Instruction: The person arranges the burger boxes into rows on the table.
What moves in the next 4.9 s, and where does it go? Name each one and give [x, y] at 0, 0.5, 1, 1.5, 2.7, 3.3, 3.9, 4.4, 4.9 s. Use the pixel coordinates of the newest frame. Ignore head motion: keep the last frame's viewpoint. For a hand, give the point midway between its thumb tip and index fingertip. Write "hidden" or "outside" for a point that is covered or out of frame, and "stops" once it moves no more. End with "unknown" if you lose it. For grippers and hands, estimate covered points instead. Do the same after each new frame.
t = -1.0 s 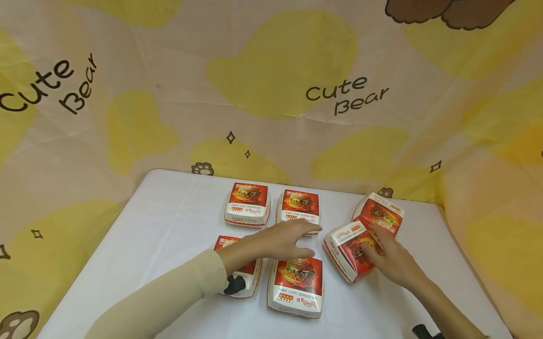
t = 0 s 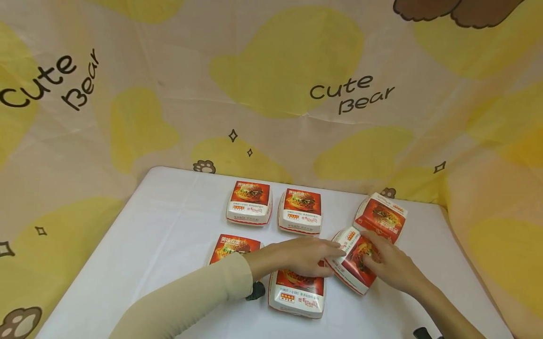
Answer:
red and white burger box: [357, 259] [357, 259] [361, 260] [361, 263] [361, 263] [360, 263] [359, 264] [358, 268] [359, 273]
left hand: [337, 264] [337, 272] [339, 274] [339, 268] [343, 277] [344, 280] [346, 282] [346, 282] [347, 287]
right hand: [357, 245] [364, 242] [363, 243] [359, 244] [365, 250] [370, 248] [367, 250] [365, 253] [364, 257]

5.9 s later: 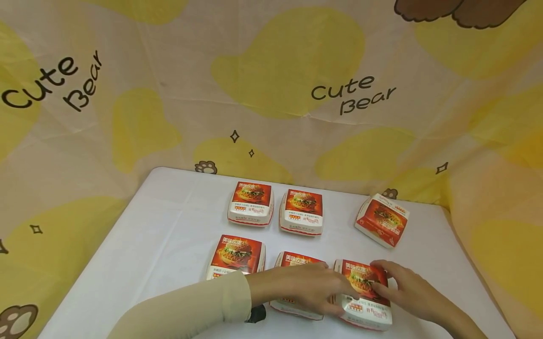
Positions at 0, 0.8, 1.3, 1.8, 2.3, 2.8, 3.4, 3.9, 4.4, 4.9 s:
red and white burger box: [382, 220] [382, 220] [382, 220] [382, 220] [383, 220] [376, 220] [368, 222] stops
left hand: [349, 309] [350, 312] [347, 257] [343, 214] [349, 204] [353, 212] [352, 221] [353, 227] [352, 239] [359, 240]
right hand: [366, 277] [367, 279] [388, 239] [405, 213] [400, 211] [389, 214] [380, 214] [375, 216] [378, 216] [374, 219]

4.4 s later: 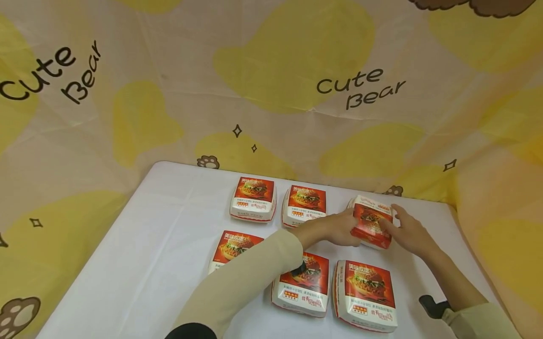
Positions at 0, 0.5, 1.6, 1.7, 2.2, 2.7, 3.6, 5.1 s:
left hand: [356, 237] [363, 238] [367, 233] [366, 234] [365, 236] [366, 238] [364, 233] [363, 238]

